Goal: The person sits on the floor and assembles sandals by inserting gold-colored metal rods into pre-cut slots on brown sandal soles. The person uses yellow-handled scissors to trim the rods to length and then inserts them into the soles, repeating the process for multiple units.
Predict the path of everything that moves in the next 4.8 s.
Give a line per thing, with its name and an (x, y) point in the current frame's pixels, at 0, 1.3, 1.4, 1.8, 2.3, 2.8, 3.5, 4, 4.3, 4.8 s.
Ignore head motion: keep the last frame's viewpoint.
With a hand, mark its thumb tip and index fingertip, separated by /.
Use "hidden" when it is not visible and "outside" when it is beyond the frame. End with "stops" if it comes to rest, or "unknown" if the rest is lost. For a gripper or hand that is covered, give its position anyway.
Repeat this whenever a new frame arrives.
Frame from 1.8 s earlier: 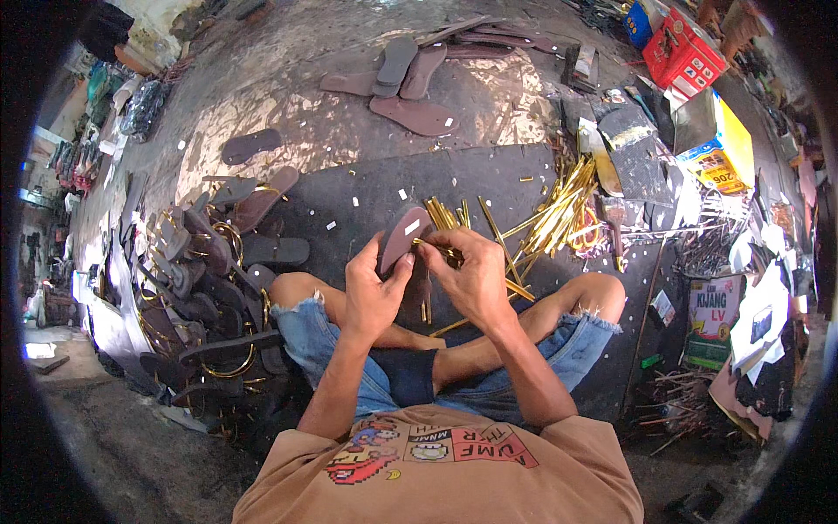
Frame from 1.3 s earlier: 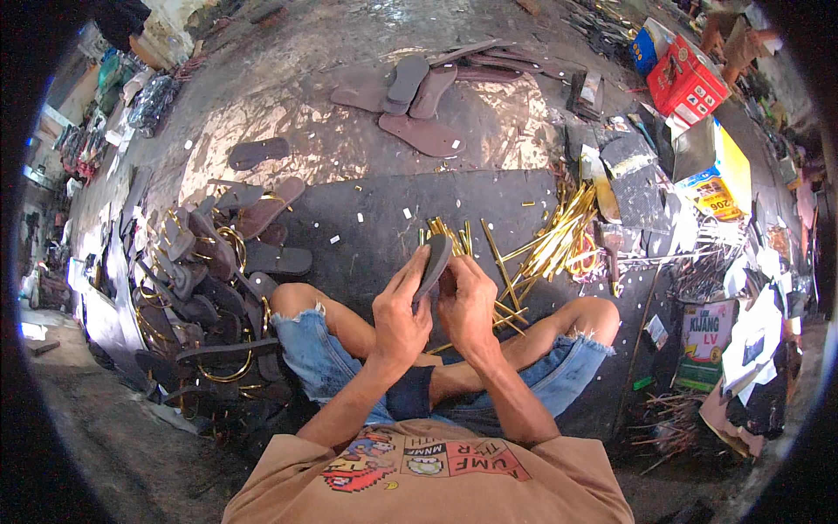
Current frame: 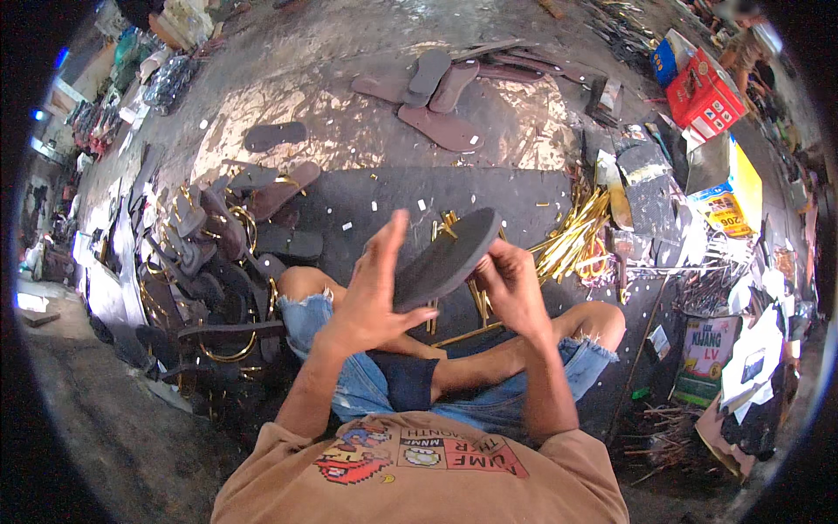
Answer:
brown sandal sole with rectangular sticker: (445, 259) (415, 197) (408, 205) (444, 225) (386, 233) (408, 235) (385, 227) (294, 213) hidden hidden
gold sandal strap: (448, 229) (439, 167) (431, 165) (449, 183) (437, 264) (433, 276) (427, 236) (296, 182) hidden hidden
left hand: (424, 290)/(419, 223) (423, 256)/(418, 234) (420, 254)/(415, 234) (419, 259)/(434, 241) (367, 241)/(352, 210) (416, 245)/(408, 232) (360, 231)/(348, 222) (283, 285)/(291, 275) (150, 283)/(158, 272) (437, 250)/(437, 243)
right hand: (465, 254)/(460, 250) (442, 251)/(453, 242) (439, 253)/(450, 243) (456, 259)/(437, 258) (494, 240)/(489, 237) (447, 241)/(454, 234) (457, 251)/(485, 210) (461, 241)/(474, 219) (468, 243)/(474, 238) (445, 257)/(448, 249)

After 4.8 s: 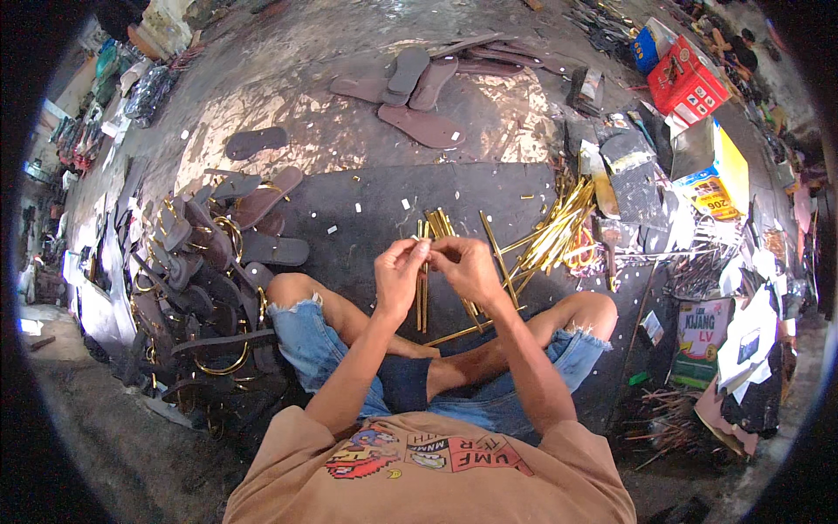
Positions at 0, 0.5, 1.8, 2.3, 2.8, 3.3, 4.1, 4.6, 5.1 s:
stack of brown sandal soles: (422, 97) (422, 97) (427, 115) (434, 236) (449, 260) stops
stack of brown sandal soles: (487, 58) (487, 58) (487, 58) (487, 58) (487, 58) (490, 55) (470, 182) stops
pair of brown sandal soles: hidden hidden (526, 52) (526, 52) (526, 52) (526, 52) (529, 58) (483, 40) (467, 45)
left hand: (425, 248)/(425, 241) (393, 247)/(381, 235) (397, 263)/(383, 244) (323, 216)/(312, 208) (327, 224)/(318, 212) (327, 220)/(318, 210) (315, 223)/(300, 214) (321, 226)/(309, 219) (325, 229)/(312, 217)
right hand: (434, 255)/(436, 247) (443, 217)/(464, 185) (437, 142)/(474, 131) (489, 177)/(498, 138) (489, 89)/(467, 39) (488, 68)/(477, 49) (526, 75)/(530, 63) (497, 50)/(485, 26) (472, 50)/(462, 30)

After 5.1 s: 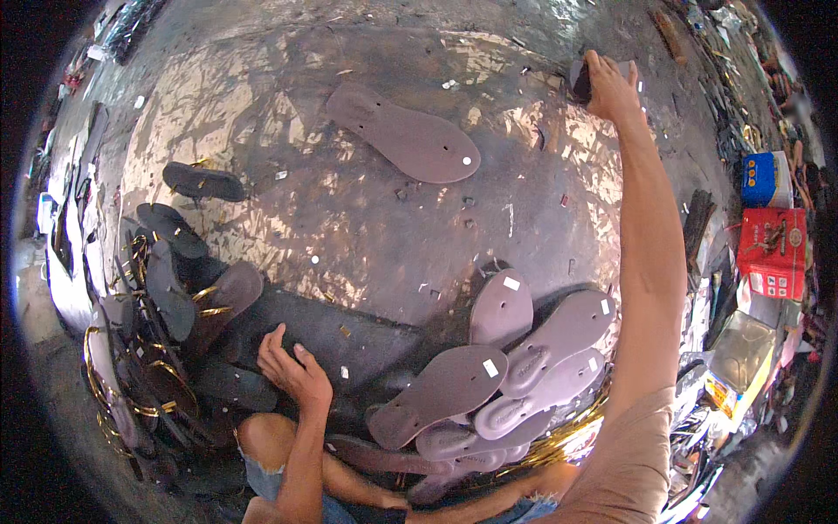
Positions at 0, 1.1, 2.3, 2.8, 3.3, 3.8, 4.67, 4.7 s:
brown sandal sole with round sticker: (406, 134) (406, 134) (406, 134) (406, 134) (336, 375) (409, 442) outside outside
gold sandal strap: hidden hidden hidden hidden hidden (521, 405) outside outside
stack of brown sandal soles: (504, 360) (504, 360) (393, 470) (428, 514) stops
pair of brown sandal soles: (584, 81) (446, 338) (425, 477) stops
bunch of gold straps: (442, 461) (442, 461) (442, 461) (466, 484) (498, 511) outside stops
left hand: (297, 347)/(280, 327) (290, 318)/(275, 303) (244, 317)/(256, 286) (294, 324)/(267, 293) (355, 407)/(325, 380) (417, 462)/(414, 448) outside outside
right hand: (588, 93)/(587, 55) (470, 356)/(481, 292) (429, 421)/(464, 388) (427, 431)/(449, 413) (495, 439)/(505, 432) (520, 409)/(523, 404) outside outside

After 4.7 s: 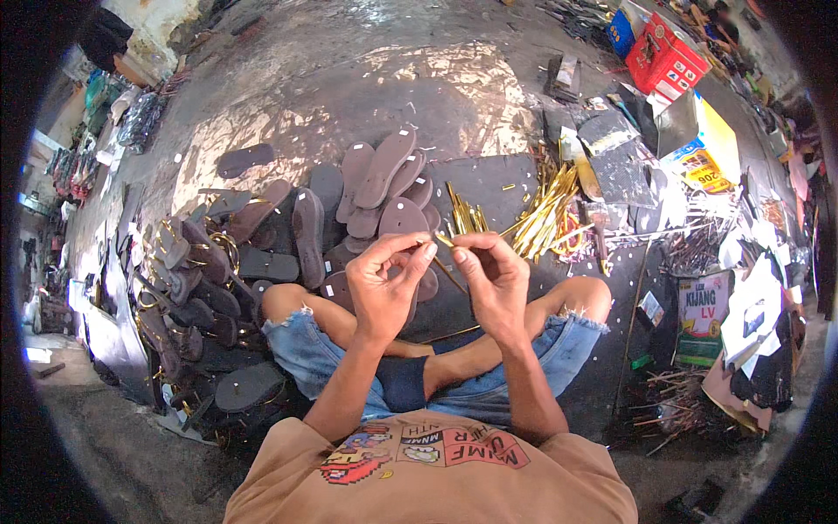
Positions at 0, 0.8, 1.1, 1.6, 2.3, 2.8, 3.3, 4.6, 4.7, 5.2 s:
brown sandal sole with round sticker: (403, 225) (400, 256) (408, 259) (410, 232) (415, 237) (423, 242) (419, 246) (384, 194) (387, 193) (406, 223)
gold sandal strap: (445, 241) (491, 255) (474, 256) (424, 240) hidden hidden (420, 232) (398, 168) (404, 165) (398, 179)
left hand: (428, 251)/(426, 235) (402, 242)/(372, 214) (405, 245)/(375, 213) (409, 248)/(400, 222) (412, 262)/(411, 225) (415, 265)/(413, 231) (415, 277)/(402, 219) (403, 254)/(398, 234) (406, 254)/(400, 234) (400, 256)/(415, 240)
right hand: (459, 253)/(457, 241) (428, 252)/(437, 242) (426, 249)/(435, 240) (425, 244)/(432, 236) (432, 255)/(433, 242) (434, 263)/(433, 250) (440, 255)/(436, 246) (425, 247)/(432, 240) (422, 247)/(427, 241) (437, 260)/(419, 255)

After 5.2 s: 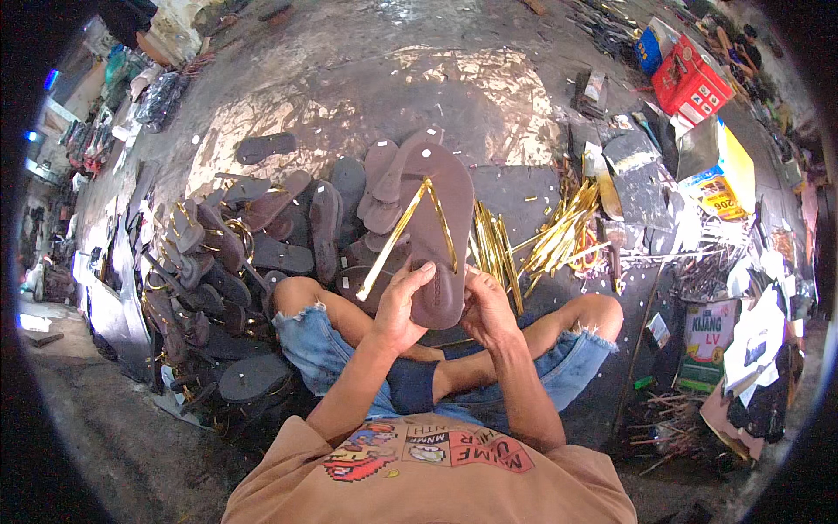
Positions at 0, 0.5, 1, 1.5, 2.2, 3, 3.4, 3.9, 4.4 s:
brown sandal sole with round sticker: (437, 236) (407, 246) (428, 259) (443, 253) (485, 307) (287, 346) (230, 352) stops
gold sandal strap: (427, 187) (438, 281) (456, 258) (471, 238) (489, 277) hidden hidden hidden hidden
brown sandal sole with rectangular sticker: (357, 283) (357, 283) (357, 283) (357, 283) (357, 283) (357, 283) (431, 283) (441, 299) (441, 299)
gold sandal strap: hidden hidden hidden hidden hidden (501, 244) (508, 237) (463, 243) (506, 284)
left hand: (423, 265)/(438, 250) (393, 254)/(381, 226) (430, 267)/(416, 255) (410, 283)/(391, 256) (458, 333)/(452, 302) (316, 284)/(297, 260) (448, 292)/(451, 264) (448, 252)/(445, 236) (426, 252)/(432, 244)
right hand: (459, 272)/(441, 265) (472, 258)/(470, 238) (448, 252)/(450, 242) (485, 238)/(481, 224) (467, 254)/(494, 206) (502, 232)/(507, 233) (507, 220)/(509, 214) (481, 256)/(478, 240) (444, 274)/(447, 256)

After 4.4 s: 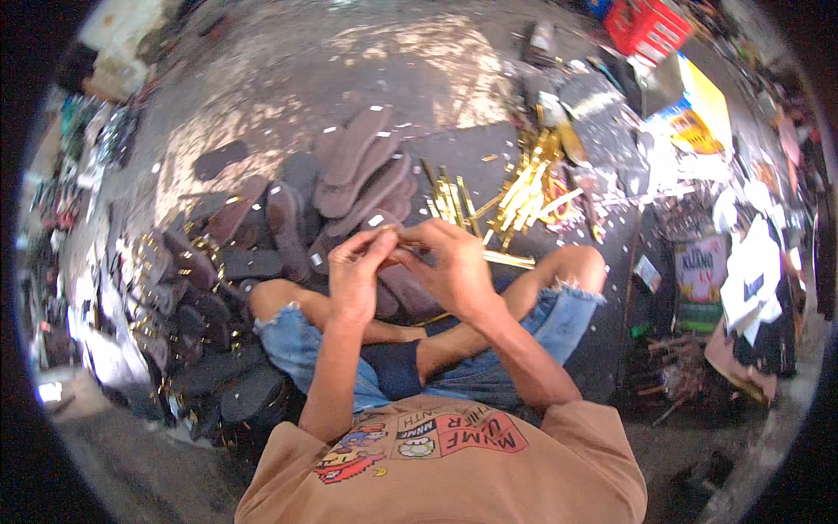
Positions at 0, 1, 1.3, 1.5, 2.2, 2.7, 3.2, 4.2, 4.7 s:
brown sandal sole with rectangular sticker: (403, 278) (384, 241) (395, 245) (403, 245) (411, 238) (355, 215) (367, 201) (391, 217) (351, 217)
gold sandal strap: (471, 253) (424, 241) (484, 286) (496, 265) (413, 209) (389, 175) (387, 147) (415, 171) (399, 268)
left hand: (383, 234)/(388, 225) (386, 259)/(380, 235) (387, 262)/(381, 223) (394, 258)/(388, 225) (393, 273)/(382, 217) (368, 261)/(350, 225) (372, 244)/(374, 227) (378, 258)/(381, 233) (359, 229)/(348, 213)
right hand: (403, 253)/(403, 234) (399, 243)/(408, 231) (405, 251)/(405, 240) (413, 245)/(416, 236) (435, 232)/(431, 230) (452, 226)/(449, 208) (410, 232)/(417, 223) (444, 224)/(446, 200) (414, 223)/(417, 214)

